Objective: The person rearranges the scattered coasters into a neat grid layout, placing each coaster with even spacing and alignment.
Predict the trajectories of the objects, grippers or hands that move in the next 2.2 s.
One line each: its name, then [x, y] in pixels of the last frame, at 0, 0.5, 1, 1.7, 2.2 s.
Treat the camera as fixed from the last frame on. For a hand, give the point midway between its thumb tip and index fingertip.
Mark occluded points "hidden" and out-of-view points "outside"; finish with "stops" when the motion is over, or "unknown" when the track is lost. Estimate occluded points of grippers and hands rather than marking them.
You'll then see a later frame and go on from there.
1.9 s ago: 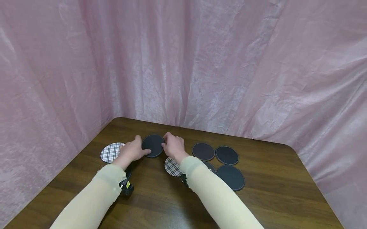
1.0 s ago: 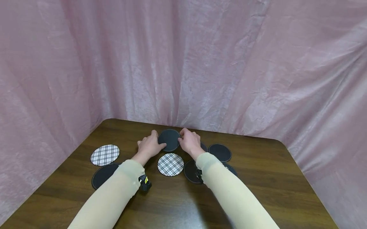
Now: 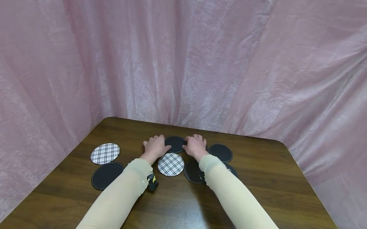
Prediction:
left hand: [166, 143] [166, 144] [166, 145] [164, 143] [153, 143]
right hand: [182, 142] [183, 144] [183, 145] [181, 143] [171, 146]

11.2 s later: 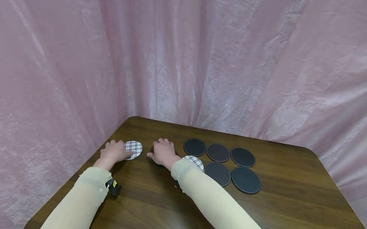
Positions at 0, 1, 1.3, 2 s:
white plaid coaster: [131, 150] [133, 151] [133, 150] [138, 145]
left hand: [126, 148] [126, 149] [127, 149] [131, 143]

